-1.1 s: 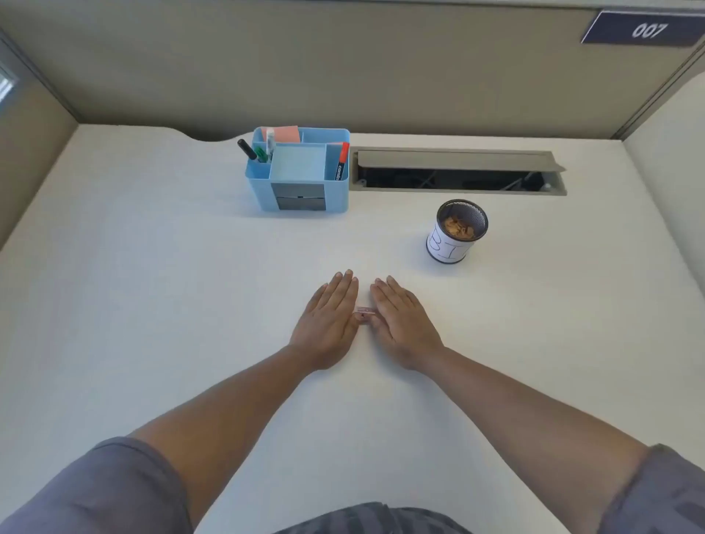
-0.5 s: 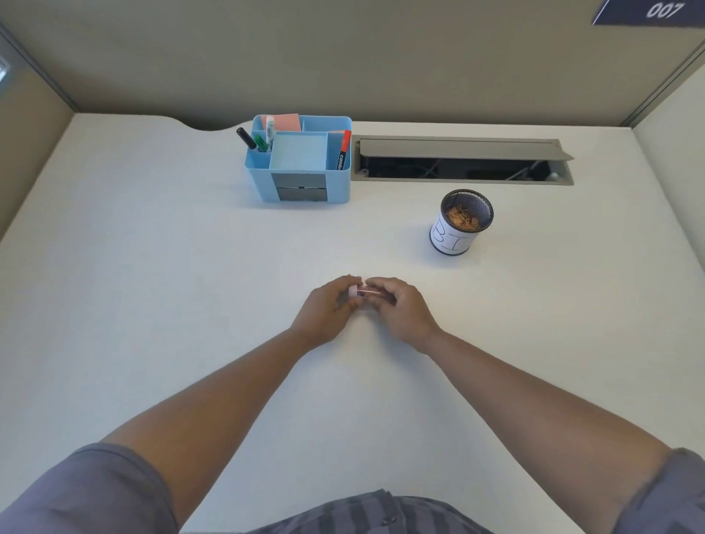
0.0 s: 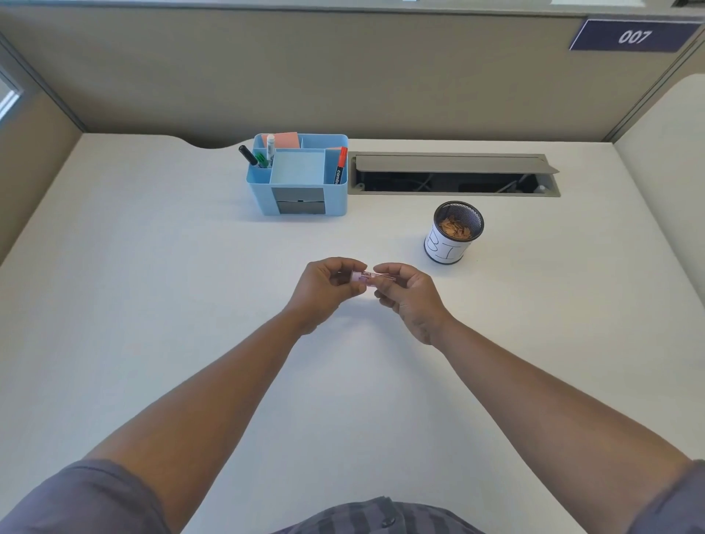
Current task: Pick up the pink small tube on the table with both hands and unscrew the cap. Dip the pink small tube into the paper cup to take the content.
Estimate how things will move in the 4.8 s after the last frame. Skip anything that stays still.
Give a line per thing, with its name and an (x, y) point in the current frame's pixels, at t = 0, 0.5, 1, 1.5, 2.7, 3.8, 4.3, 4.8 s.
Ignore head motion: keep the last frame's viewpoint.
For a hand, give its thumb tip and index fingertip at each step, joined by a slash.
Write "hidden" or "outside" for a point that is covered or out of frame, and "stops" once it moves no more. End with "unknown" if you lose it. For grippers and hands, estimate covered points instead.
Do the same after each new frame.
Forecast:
small pink translucent tube: (373, 280) (373, 285) (373, 285) (375, 275) (473, 235) (475, 226) (468, 222) (392, 258)
small pink tube cap: (356, 277) (355, 281) (355, 281) (349, 261) (393, 242) (385, 243) (382, 245) (366, 255)
left hand: (364, 289)/(365, 271) (360, 293)/(363, 279) (361, 292)/(363, 276) (351, 266)/(353, 255) (395, 245)/(397, 238) (387, 247)/(388, 241) (384, 247)/(386, 240) (367, 262)/(367, 249)
right hand: (373, 281)/(374, 274) (375, 287)/(374, 280) (376, 286)/(376, 279) (377, 284)/(375, 274) (478, 244)/(482, 232) (474, 228)/(473, 218) (480, 233)/(486, 216) (406, 267)/(405, 257)

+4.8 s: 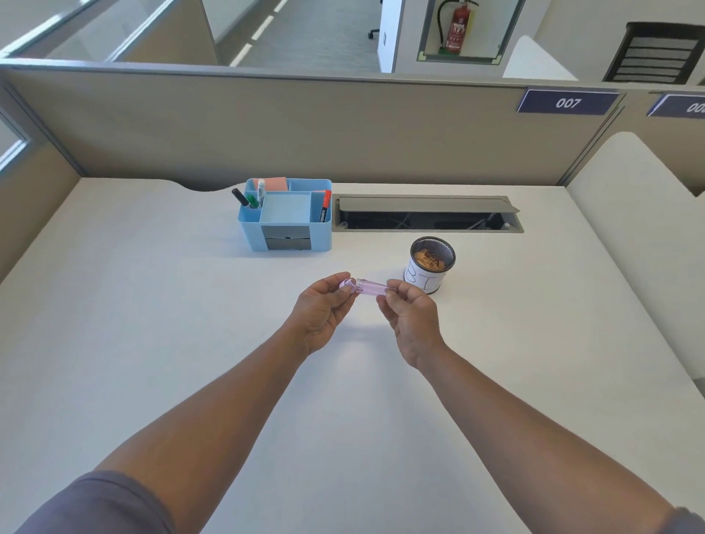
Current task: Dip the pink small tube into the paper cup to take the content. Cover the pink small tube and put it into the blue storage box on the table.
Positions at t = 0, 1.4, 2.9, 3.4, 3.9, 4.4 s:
small pink translucent tube: (372, 287) (355, 294) (344, 292) (307, 226) (289, 211) (290, 210)
small pink tube cap: (348, 285) (337, 292) (326, 288) (290, 223) (273, 212) (273, 211)
left hand: (349, 292)/(349, 280) (333, 292)/(334, 285) (317, 292)/(318, 287) (308, 298)/(297, 272) (303, 285)/(294, 262) (303, 284)/(294, 261)
right hand: (386, 296)/(384, 286) (370, 298)/(372, 290) (355, 301)/(355, 298) (315, 232)/(313, 231) (301, 214)/(299, 211) (300, 217)/(306, 209)

